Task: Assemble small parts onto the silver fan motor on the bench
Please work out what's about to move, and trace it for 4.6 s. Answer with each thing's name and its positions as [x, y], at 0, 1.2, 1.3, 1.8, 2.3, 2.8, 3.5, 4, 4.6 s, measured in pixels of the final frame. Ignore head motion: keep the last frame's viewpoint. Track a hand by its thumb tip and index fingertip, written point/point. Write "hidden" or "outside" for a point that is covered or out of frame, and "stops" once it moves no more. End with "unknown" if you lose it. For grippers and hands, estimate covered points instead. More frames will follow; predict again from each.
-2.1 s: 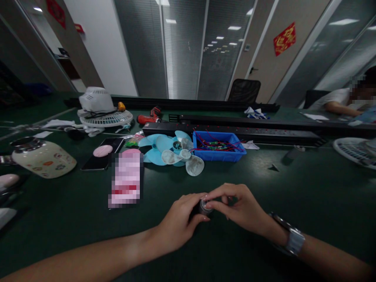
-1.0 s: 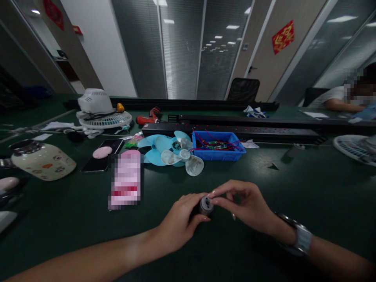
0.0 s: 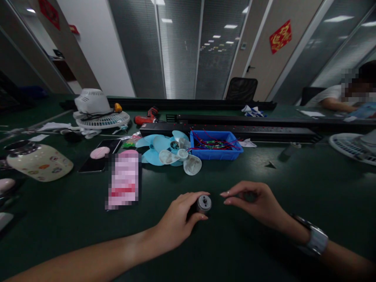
right hand: [225, 202]/[223, 197] [205, 205]/[201, 193] [204, 204]/[200, 196] [234, 209]/[231, 205] [234, 214]/[232, 209] [208, 201]/[206, 201] [205, 202]/[203, 204] [205, 208]/[205, 196] [204, 206]/[196, 196]

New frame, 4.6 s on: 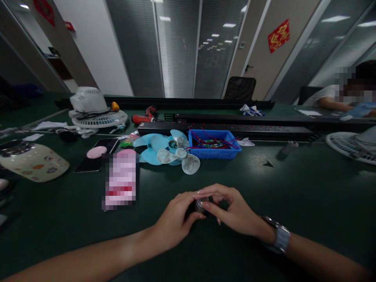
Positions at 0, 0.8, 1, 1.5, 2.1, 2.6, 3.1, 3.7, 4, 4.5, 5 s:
small silver cylindrical fan motor: [200, 204] [202, 203] [202, 203] [202, 203] [202, 203] [202, 204] [204, 204] [209, 207] [208, 207] [208, 208] [208, 204]
left hand: [201, 214]/[207, 201] [203, 215]/[208, 196] [203, 215]/[208, 195] [203, 215]/[208, 194] [206, 218]/[210, 197] [205, 218]/[209, 196] [205, 223]/[211, 193] [211, 206]/[209, 203] [211, 207]/[214, 198] [193, 197]/[189, 190] [179, 210]/[179, 191]
right hand: [202, 205]/[194, 195] [209, 199]/[206, 194] [227, 199]/[226, 194] [233, 213]/[230, 207] [207, 204]/[203, 204] [203, 202]/[201, 199] [201, 215]/[199, 198] [202, 218]/[207, 208] [201, 219]/[208, 207] [202, 219]/[207, 208] [203, 215]/[204, 203]

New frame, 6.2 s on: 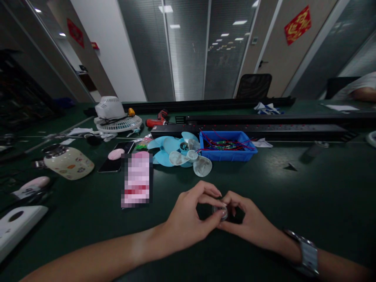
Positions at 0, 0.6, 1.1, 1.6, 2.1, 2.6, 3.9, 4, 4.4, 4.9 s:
left hand: [222, 213]/[221, 197] [226, 218]/[223, 189] [225, 214]/[219, 190] [227, 216]/[221, 195] [197, 211]/[192, 198] [194, 208]/[192, 198] [223, 211]/[221, 206] [223, 212]/[225, 198] [226, 212]/[219, 207] [233, 212]/[218, 196]
right hand: [215, 224]/[221, 215] [215, 223]/[226, 217] [215, 226]/[224, 217] [215, 226]/[224, 216] [214, 227]/[222, 215] [214, 229]/[220, 213] [214, 227]/[216, 213] [214, 225]/[214, 213] [213, 225]/[213, 211] [214, 227]/[217, 213]

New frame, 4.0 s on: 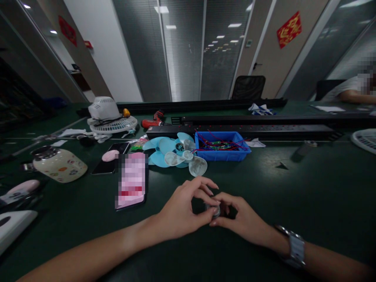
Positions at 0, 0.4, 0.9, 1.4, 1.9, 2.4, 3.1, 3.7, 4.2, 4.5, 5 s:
left hand: [216, 211]/[218, 197] [219, 210]/[213, 206] [226, 211]/[212, 196] [184, 210]/[184, 197] [193, 200]/[189, 191] [218, 209]/[213, 197] [218, 214]/[219, 189] [224, 211]/[213, 196] [184, 208]/[183, 200] [185, 213]/[186, 197] [219, 209]/[218, 202]
right hand: [208, 224]/[209, 212] [208, 224]/[207, 210] [208, 226]/[212, 212] [209, 225]/[212, 212] [208, 225]/[211, 211] [208, 224]/[214, 213] [210, 225]/[216, 214] [208, 227]/[215, 214] [208, 228]/[213, 215] [208, 229]/[213, 215] [208, 228]/[217, 214]

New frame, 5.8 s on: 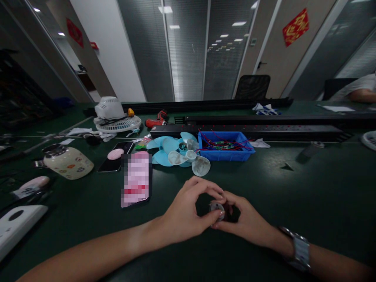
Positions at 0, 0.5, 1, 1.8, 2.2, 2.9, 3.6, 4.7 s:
left hand: [218, 211]/[224, 201] [222, 214]/[226, 193] [225, 213]/[214, 208] [190, 206]/[186, 195] [189, 214]/[191, 201] [217, 209]/[216, 202] [220, 215]/[220, 195] [214, 206]/[207, 196]

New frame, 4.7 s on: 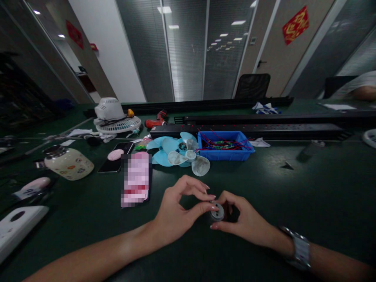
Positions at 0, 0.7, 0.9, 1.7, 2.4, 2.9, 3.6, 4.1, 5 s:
left hand: [213, 206]/[206, 196] [190, 207]/[191, 202] [209, 207]/[208, 200] [217, 212]/[227, 204] [222, 213]/[215, 205] [222, 214]/[217, 207] [190, 209]/[187, 195] [198, 202]/[193, 191] [219, 213]/[227, 189]

